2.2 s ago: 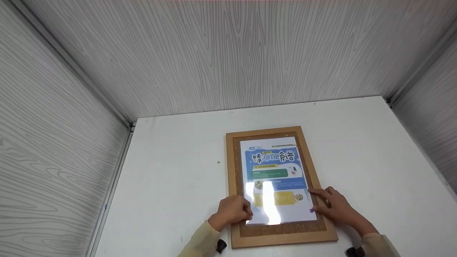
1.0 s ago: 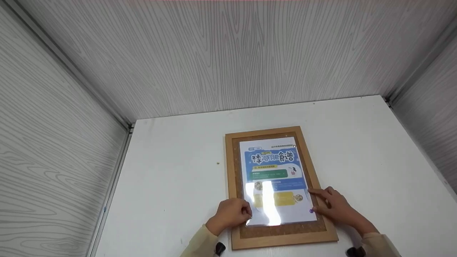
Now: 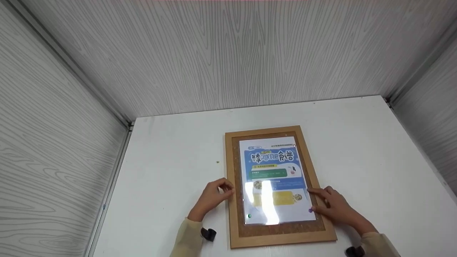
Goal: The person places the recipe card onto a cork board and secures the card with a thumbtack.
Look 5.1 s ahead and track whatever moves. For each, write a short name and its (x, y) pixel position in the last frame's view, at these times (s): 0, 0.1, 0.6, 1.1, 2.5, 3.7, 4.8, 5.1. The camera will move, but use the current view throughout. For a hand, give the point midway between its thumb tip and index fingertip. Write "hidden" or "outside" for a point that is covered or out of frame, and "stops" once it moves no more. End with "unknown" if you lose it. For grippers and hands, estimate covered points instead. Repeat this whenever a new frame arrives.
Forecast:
left hand: (231, 186) (228, 181) (217, 165) (216, 161) (216, 159) (220, 158) (214, 159) (215, 159)

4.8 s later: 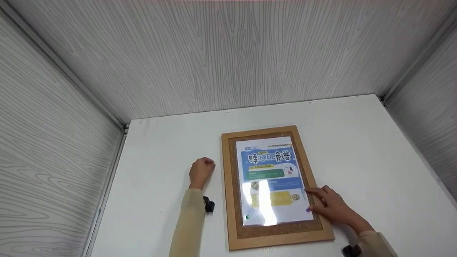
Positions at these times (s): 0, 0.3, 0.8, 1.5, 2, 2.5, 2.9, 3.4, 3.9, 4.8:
gold thumbtack: hidden hidden (221, 155) (234, 148) (241, 146) (246, 146) (241, 149) (242, 150) (243, 149) hidden
left hand: (211, 160) (212, 160) (218, 153) (231, 145) (239, 144) (242, 144) (239, 146) stops

